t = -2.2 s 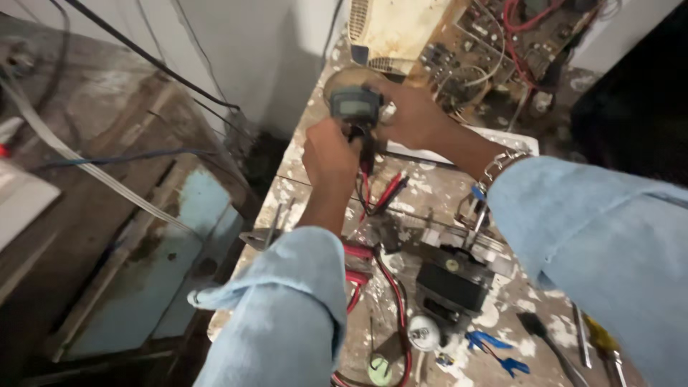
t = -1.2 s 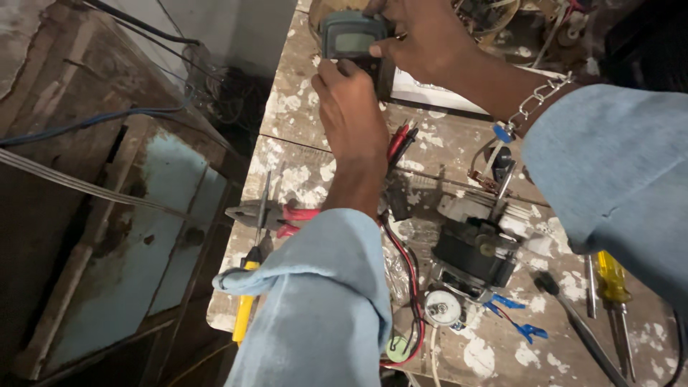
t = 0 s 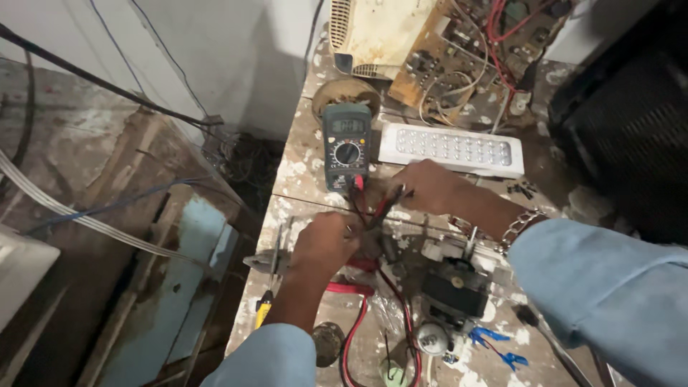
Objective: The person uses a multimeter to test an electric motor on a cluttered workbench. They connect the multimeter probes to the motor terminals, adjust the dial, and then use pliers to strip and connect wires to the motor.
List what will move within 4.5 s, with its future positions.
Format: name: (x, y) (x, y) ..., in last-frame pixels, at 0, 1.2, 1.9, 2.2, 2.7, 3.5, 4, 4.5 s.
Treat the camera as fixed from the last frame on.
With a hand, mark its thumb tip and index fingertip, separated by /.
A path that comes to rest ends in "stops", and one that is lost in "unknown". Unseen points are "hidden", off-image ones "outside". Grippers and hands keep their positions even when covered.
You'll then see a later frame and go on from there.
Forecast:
red test probe: (385, 202) hidden (394, 180) (395, 188) (381, 198) (354, 217) (304, 239) (329, 232)
black test probe: (391, 202) hidden (394, 195) (403, 187) (386, 204) (354, 235) (320, 232) (342, 226)
small clear plastic bag: (387, 310) (387, 310) (385, 282) (384, 286) (384, 296) (349, 294) (345, 322) (349, 334)
left hand: (356, 242)/(353, 227) (366, 262)/(353, 250) (369, 232)/(364, 212) (371, 232)/(365, 204) (350, 224)/(353, 218) (337, 252)/(336, 241) (335, 267)/(334, 262) (350, 259)/(344, 253)
right hand: (408, 204)/(395, 196) (374, 215)/(387, 207) (381, 213)/(385, 203) (373, 213)/(383, 205) (381, 217)/(377, 204) (402, 203)/(409, 192) (377, 218)/(376, 210) (348, 265)/(349, 239)

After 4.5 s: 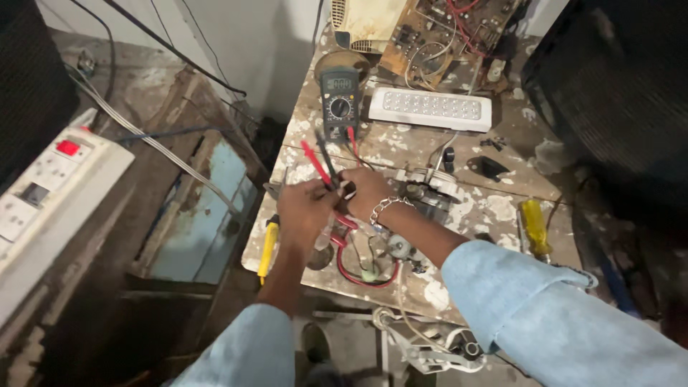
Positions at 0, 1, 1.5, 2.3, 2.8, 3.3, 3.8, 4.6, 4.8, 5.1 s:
red test probe: (316, 163) (328, 159) (340, 158) (356, 152) (310, 178) (309, 203) (338, 227) (359, 251) (353, 249) (348, 247)
black test probe: (327, 161) (322, 170) (339, 154) (363, 155) (309, 181) (319, 211) (351, 232) (412, 269) (409, 270) (406, 272)
red-handled pliers: (328, 218) (328, 218) (324, 225) (329, 194) (303, 203) stops
small clear plastic bag: (325, 231) (344, 206) (347, 223) (353, 185) (339, 197) (323, 210) stops
left hand: (336, 194)/(332, 190) (328, 239)/(355, 219) (325, 247)/(346, 222) (329, 206)/(343, 184) (336, 230)/(344, 217) (310, 221)/(324, 224) (342, 253)/(343, 245) (351, 263)/(346, 252) (346, 263)/(342, 252) (342, 260)/(338, 251)
right hand: (337, 204)/(339, 185) (354, 192)/(362, 185) (351, 183)/(360, 181) (366, 184)/(377, 187) (319, 221)/(333, 219) (322, 259)/(329, 266) (351, 269)/(358, 262) (427, 294)/(433, 281) (423, 300)/(427, 286) (420, 302)/(426, 286)

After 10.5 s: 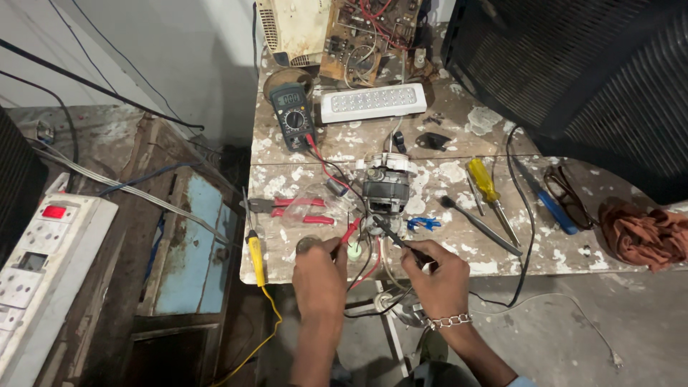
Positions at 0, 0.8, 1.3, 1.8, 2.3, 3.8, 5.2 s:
black test probe: (390, 233) (386, 237) (384, 240) (377, 240) (379, 238) (379, 236) (386, 207)
right hand: (406, 254)/(410, 244) (404, 260)/(407, 249) (395, 262)/(401, 251) (389, 264)/(394, 254) (393, 258)/(397, 249) (390, 252)/(395, 245) (398, 212)/(398, 202)

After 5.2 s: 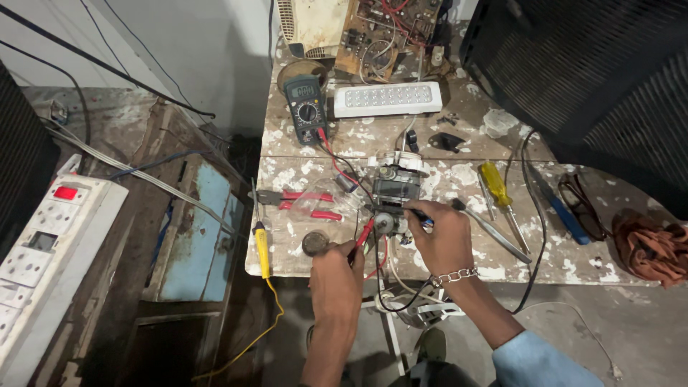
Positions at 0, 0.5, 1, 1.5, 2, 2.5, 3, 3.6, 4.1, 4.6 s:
red test probe: (364, 234) (367, 233) (368, 233) (369, 234) (369, 234) (359, 224) (354, 206) (353, 206) (360, 260) (361, 236)
black test probe: (396, 209) (396, 207) (396, 207) (398, 208) (398, 207) (398, 204) (384, 209) (387, 211) (393, 266) (396, 248)
left hand: (359, 250)/(354, 245) (361, 249)/(356, 244) (362, 250)/(358, 244) (362, 250)/(358, 246) (363, 250)/(359, 245) (353, 242)/(348, 234) (349, 227)/(348, 220) (345, 229)/(345, 223) (352, 279)/(347, 273) (354, 255)/(350, 248)
right hand: (408, 215)/(408, 204) (410, 214)/(409, 203) (409, 214)/(409, 203) (409, 215)/(410, 204) (409, 215)/(409, 204) (411, 212)/(411, 203) (409, 226)/(404, 222) (412, 231)/(408, 227) (408, 285)/(403, 277) (409, 267)/(407, 259)

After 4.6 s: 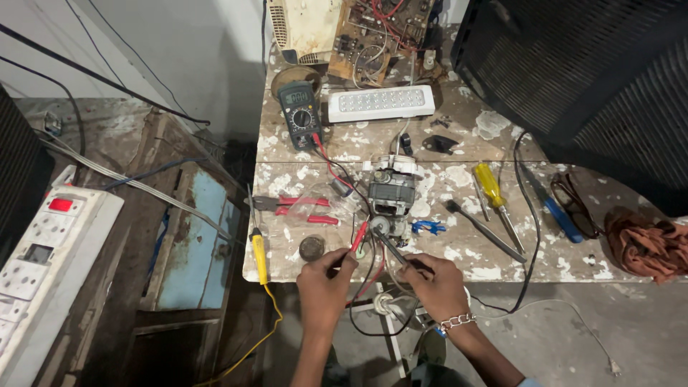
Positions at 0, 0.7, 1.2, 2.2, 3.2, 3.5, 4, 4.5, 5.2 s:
red test probe: (358, 239) (361, 242) (360, 242) (361, 241) (356, 232) (337, 228) (342, 218) stops
black test probe: (392, 250) (392, 248) (391, 245) (393, 246) (388, 238) (414, 234) (386, 224) (397, 221) (393, 218)
left hand: (351, 258)/(347, 251) (354, 259)/(350, 253) (354, 259)/(350, 254) (354, 257)/(350, 250) (348, 250)/(344, 243) (335, 247)/(332, 245) (346, 233)/(342, 229) (353, 239)/(346, 235) (352, 238)/(353, 233)
right hand: (406, 268)/(404, 261) (409, 268)/(405, 260) (409, 266)/(405, 258) (410, 266)/(406, 259) (405, 259)/(402, 253) (416, 256)/(414, 248) (380, 244)/(381, 241) (377, 242)/(388, 239) (367, 235)/(374, 238)

